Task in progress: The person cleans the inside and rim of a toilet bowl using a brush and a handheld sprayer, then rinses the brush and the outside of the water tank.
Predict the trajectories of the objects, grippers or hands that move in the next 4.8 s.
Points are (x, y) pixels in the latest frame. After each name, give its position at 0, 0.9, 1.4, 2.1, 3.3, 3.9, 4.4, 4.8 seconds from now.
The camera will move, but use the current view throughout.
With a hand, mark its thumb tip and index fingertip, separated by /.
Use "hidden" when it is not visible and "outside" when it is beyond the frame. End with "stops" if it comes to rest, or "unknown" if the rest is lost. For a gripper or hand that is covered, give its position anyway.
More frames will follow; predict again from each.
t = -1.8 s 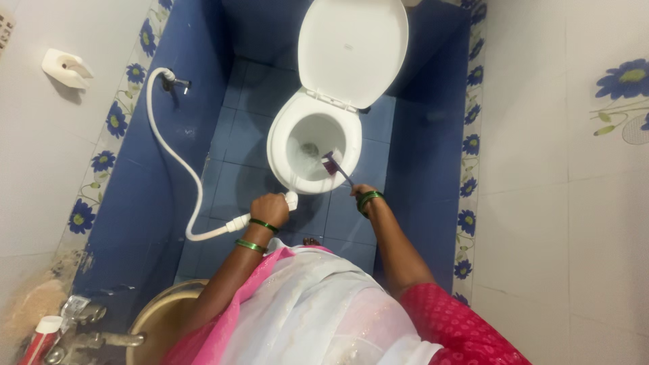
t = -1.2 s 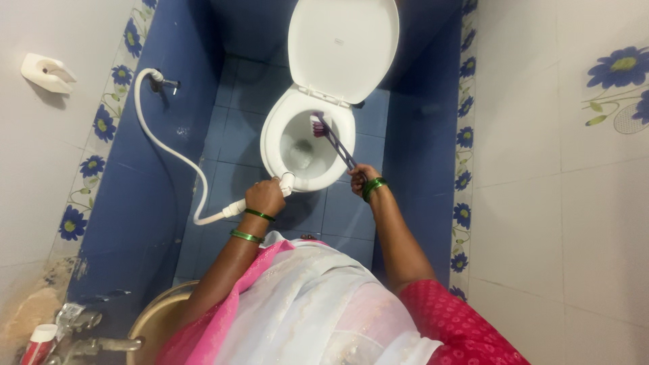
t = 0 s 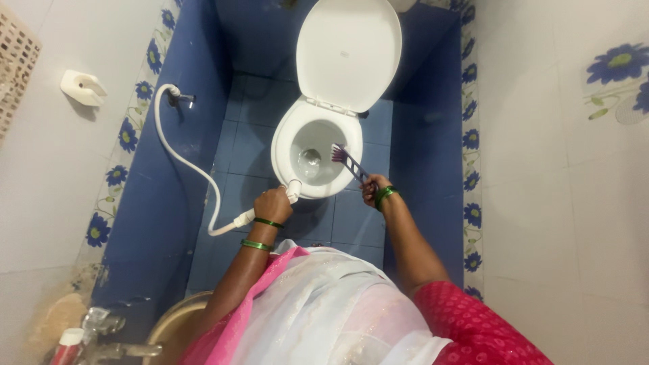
purple toilet brush: (354, 168) (346, 182) (341, 174) (327, 177) (343, 167) (336, 139) (315, 165) (328, 136)
white handheld sprayer with hose: (280, 200) (270, 200) (269, 200) (287, 193) (279, 186) (280, 185) (280, 185) (275, 179)
left hand: (283, 199)/(283, 196) (275, 202)/(275, 200) (273, 201)/(273, 200) (292, 192)/(290, 194) (281, 185)/(281, 183) (285, 184)/(283, 182) (283, 186)/(284, 181) (278, 175)/(277, 174)
right hand: (365, 181)/(363, 184) (357, 210)/(355, 208) (354, 203)/(353, 202) (342, 196)/(345, 196) (348, 191)/(350, 187) (335, 151)/(344, 151) (337, 173)/(332, 169) (325, 155)/(329, 158)

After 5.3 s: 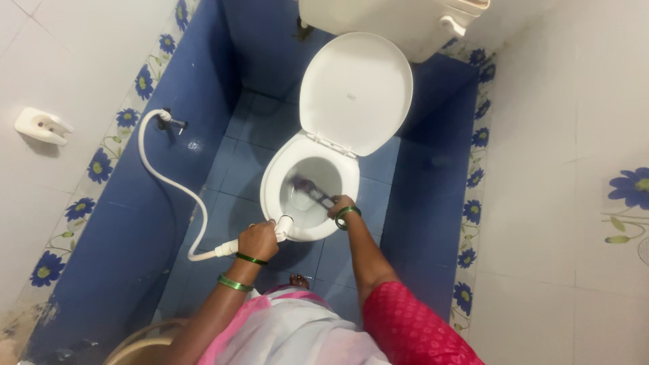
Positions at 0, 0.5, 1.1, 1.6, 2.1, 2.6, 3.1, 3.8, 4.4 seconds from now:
purple toilet brush: (317, 196) (317, 186) (332, 215) (341, 200) (321, 224) (300, 208) (344, 201) (351, 216) (381, 229)
white handheld sprayer with hose: (269, 236) (257, 247) (257, 244) (255, 247) (255, 240) (258, 241) (260, 240) (266, 232) (297, 253)
left hand: (270, 236)/(271, 232) (261, 247)/(261, 243) (259, 245)/(260, 240) (258, 249)/(258, 242) (260, 242)/(259, 236) (261, 245)/(261, 236) (264, 240)/(263, 237) (270, 230)/(269, 228) (306, 252)/(303, 249)
right hand: (331, 215)/(332, 201) (319, 203)/(321, 200) (337, 234)/(340, 228) (348, 196)/(342, 191) (343, 236)/(345, 235) (307, 233)/(307, 233) (354, 229)/(349, 227) (360, 253)/(357, 250) (380, 262)/(385, 265)

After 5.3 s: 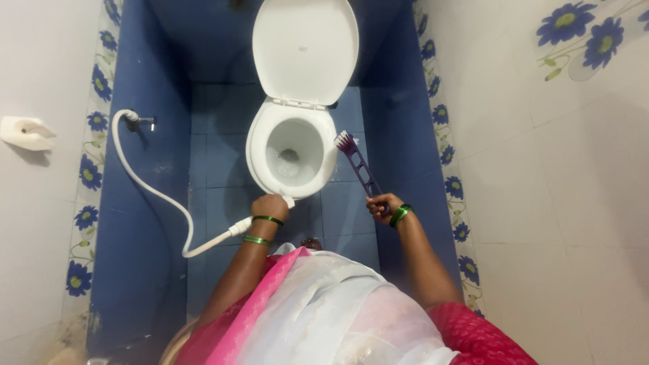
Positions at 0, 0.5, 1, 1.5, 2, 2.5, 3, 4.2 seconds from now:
purple toilet brush: (361, 169) (333, 172) (321, 170) (300, 162) (298, 148) (289, 152) (298, 154) (298, 155)
white handheld sprayer with hose: (276, 208) (261, 197) (262, 198) (261, 197) (265, 194) (270, 189) stops
left hand: (281, 207)/(279, 207) (264, 195)/(264, 196) (269, 195)/(266, 193) (264, 197)/(262, 193) (267, 194)/(266, 189) (274, 190)/(272, 185) stops
right hand: (370, 198)/(374, 200) (350, 195)/(359, 196) (335, 189)/(343, 186) (317, 176)/(316, 173) (315, 165)/(314, 162) (302, 172)/(302, 172) (320, 176)/(318, 173) (313, 172)/(314, 169)

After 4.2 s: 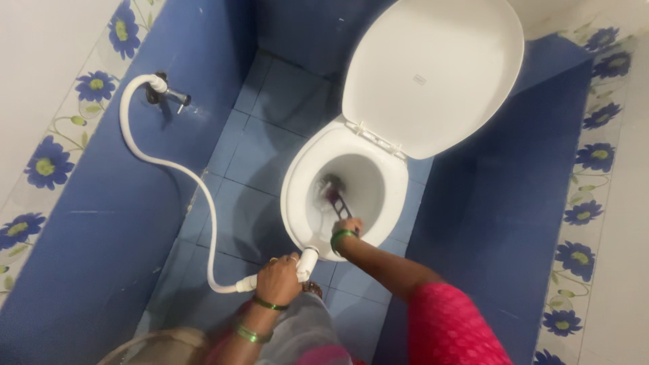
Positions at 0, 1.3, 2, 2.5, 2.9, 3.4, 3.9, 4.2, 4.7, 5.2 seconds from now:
purple toilet brush: (341, 208) (344, 194) (335, 193) (339, 199) (327, 214) (321, 219) (316, 217) (358, 197) (353, 217) (361, 197)
white handheld sprayer with hose: (290, 271) (271, 266) (267, 274) (266, 273) (269, 280) (270, 288) (267, 296) (268, 297) (267, 301) (262, 296)
left hand: (298, 270)/(295, 265) (275, 266)/(273, 253) (271, 275)/(271, 263) (270, 275)/(269, 264) (275, 284)/(273, 270) (274, 290)/(275, 277) (272, 297)/(272, 285) (272, 299)/(273, 287) (267, 302)/(272, 288) (265, 299)/(266, 289)
right hand: (349, 240)/(352, 235) (352, 211)/(352, 211) (335, 206)/(336, 205) (340, 222)/(347, 214) (338, 245)/(339, 240) (321, 252)/(323, 248) (315, 244)/(316, 240) (363, 196)/(366, 202) (363, 253)/(361, 245) (374, 228)/(378, 225)

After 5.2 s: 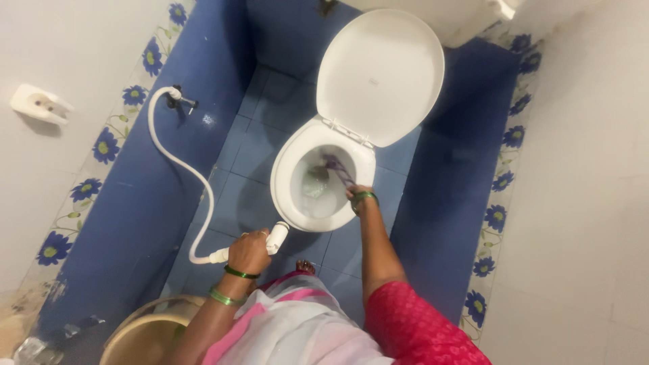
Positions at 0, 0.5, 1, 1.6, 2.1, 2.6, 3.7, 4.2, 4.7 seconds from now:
purple toilet brush: (343, 175) (329, 176) (329, 185) (328, 202) (332, 208) (326, 215) (320, 242) (313, 249) (315, 252)
white handheld sprayer with hose: (263, 245) (262, 246) (268, 243) (283, 233) (281, 238) (278, 241) (256, 258) (245, 268) (244, 292)
left hand: (265, 247)/(265, 240) (263, 247)/(264, 242) (272, 242)/(272, 239) (289, 234)/(288, 234) (286, 237)/(286, 237) (283, 245)/(283, 242) (260, 261)/(260, 257) (250, 270)/(250, 265) (249, 292)/(249, 289)
right hand: (355, 200)/(359, 197) (339, 182)/(338, 184) (331, 203)/(331, 203) (338, 230)/(339, 229) (351, 241)/(353, 222) (346, 241)/(343, 230) (339, 271)/(338, 268) (322, 282)/(330, 278) (321, 284)/(331, 279)

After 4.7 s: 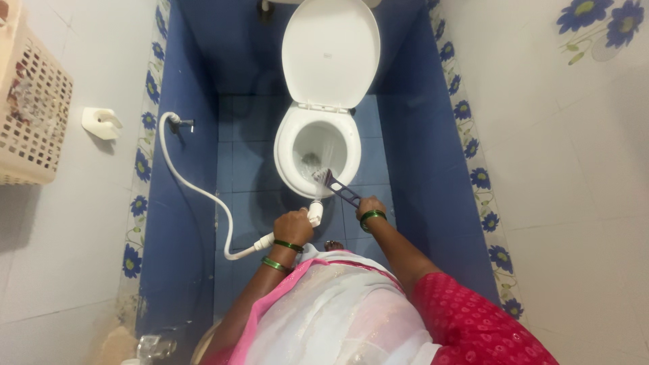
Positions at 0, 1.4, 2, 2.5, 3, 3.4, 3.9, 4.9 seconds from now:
purple toilet brush: (341, 190) (354, 149) (352, 136) (348, 123) (342, 119) (327, 114) (336, 119) (334, 162)
white handheld sprayer with hose: (302, 222) (321, 171) (342, 130) (339, 114) (327, 109) (314, 121) (320, 129) (286, 186)
left hand: (306, 220)/(305, 219) (324, 170)/(322, 168) (358, 131)/(345, 124) (347, 120)/(339, 110) (334, 109)/(327, 98) (323, 122)/(314, 114) (328, 126)/(321, 120) (288, 190)/(288, 183)
right hand: (357, 211)/(362, 206) (353, 151)/(356, 154) (348, 123)/(349, 136) (344, 111)/(342, 120) outside outside (331, 120)/(332, 136) (340, 177)/(344, 178)

